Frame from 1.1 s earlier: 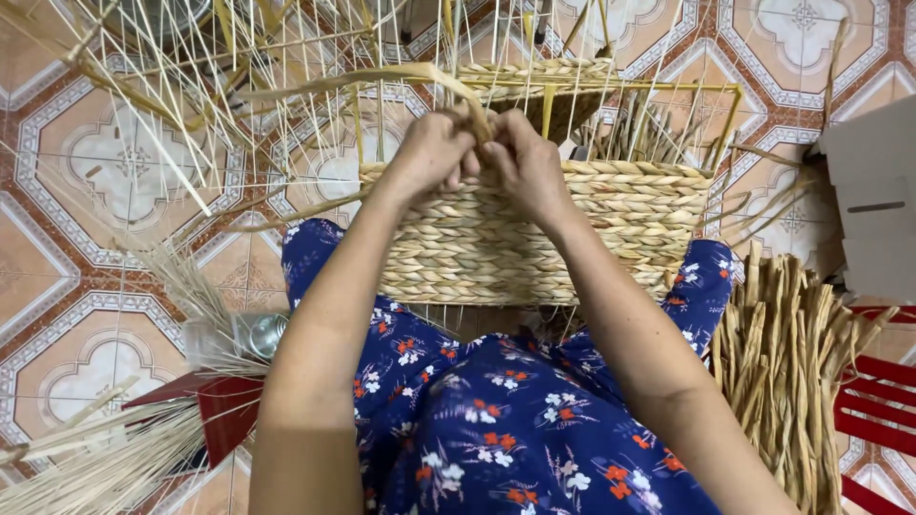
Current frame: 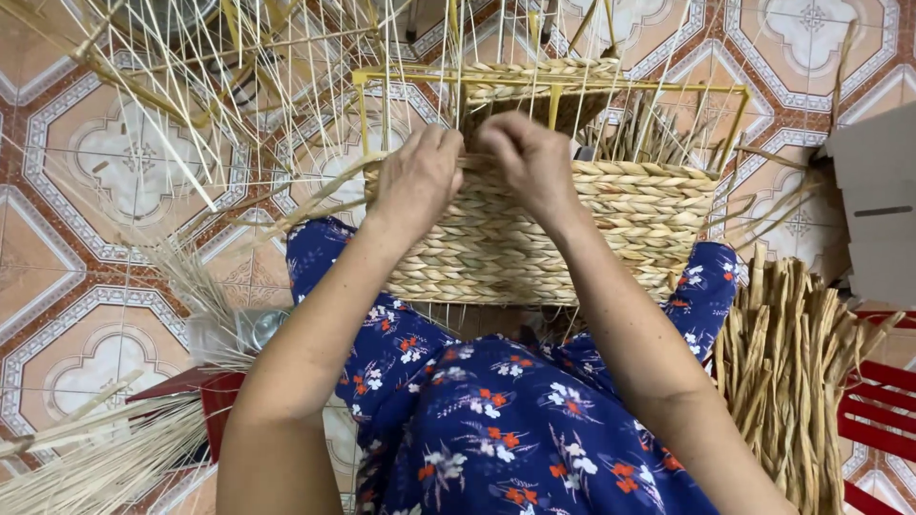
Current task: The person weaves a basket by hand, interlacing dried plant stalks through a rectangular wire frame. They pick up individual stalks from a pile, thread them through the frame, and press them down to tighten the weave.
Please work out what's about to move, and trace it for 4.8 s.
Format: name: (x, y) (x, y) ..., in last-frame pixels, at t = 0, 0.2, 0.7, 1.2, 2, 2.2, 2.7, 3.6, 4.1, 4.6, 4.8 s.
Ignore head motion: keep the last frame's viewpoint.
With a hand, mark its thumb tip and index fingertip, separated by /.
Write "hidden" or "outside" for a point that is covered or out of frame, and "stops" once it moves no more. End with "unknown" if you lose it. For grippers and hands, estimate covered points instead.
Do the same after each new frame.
dried plant stalk: (326, 186) (317, 209) (326, 217) (289, 294) (261, 138) (269, 140) (255, 248) (245, 108) (352, 37) (275, 174) (242, 184)
dried plant stalk: (318, 210) (328, 173) (357, 72) (276, 162) (285, 94) (286, 79) (311, 106) (227, 230) (367, 190) (271, 224) (217, 196)
left hand: (457, 174)/(452, 150) (443, 168)/(437, 141) (449, 108)/(456, 118) (421, 166)/(412, 145) (448, 163)/(424, 151) (437, 135)/(447, 126) (438, 141)/(432, 99) (410, 147)/(393, 136) (410, 113)/(424, 127) (392, 171)/(398, 151) (385, 165)/(378, 157)
right hand: (486, 135)/(485, 129) (459, 162)/(458, 149) (473, 138)/(474, 135) (458, 156)/(451, 149) (447, 143)/(455, 138) (453, 140)/(457, 133) (443, 146)/(443, 148) (425, 148)/(427, 144) (436, 134)/(434, 135) (427, 141)/(427, 136) (434, 122)/(436, 129)

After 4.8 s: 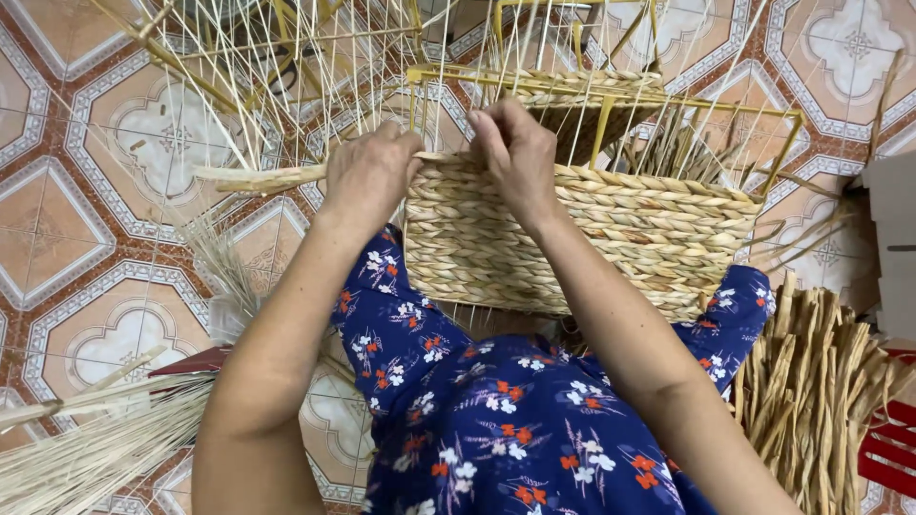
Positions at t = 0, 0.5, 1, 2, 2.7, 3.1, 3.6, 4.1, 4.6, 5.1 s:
dried plant stalk: (279, 172) (269, 99) (391, 111) (290, 161) (409, 73) (424, 78) (366, 137) (295, 143) stops
dried plant stalk: (279, 182) (278, 169) (290, 183) (279, 177) (398, 185) (336, 193) stops
left hand: (419, 163)/(413, 156) (444, 140)/(424, 136) (432, 124)/(427, 133) (400, 171)/(393, 155) (408, 124)/(417, 108) (382, 125)/(398, 123) (327, 106)/(342, 106) (34, 173)/(42, 142) (101, 150)/(86, 138) (179, 119)/(189, 112)
right hand: (472, 125)/(473, 132) (445, 140)/(447, 136) (455, 135)/(452, 130) (442, 122)/(441, 124) (427, 131)/(431, 124) (434, 138)/(426, 125) (531, 207)/(519, 197) (530, 209)/(518, 201) (529, 215)/(519, 207) (484, 224)/(481, 196)

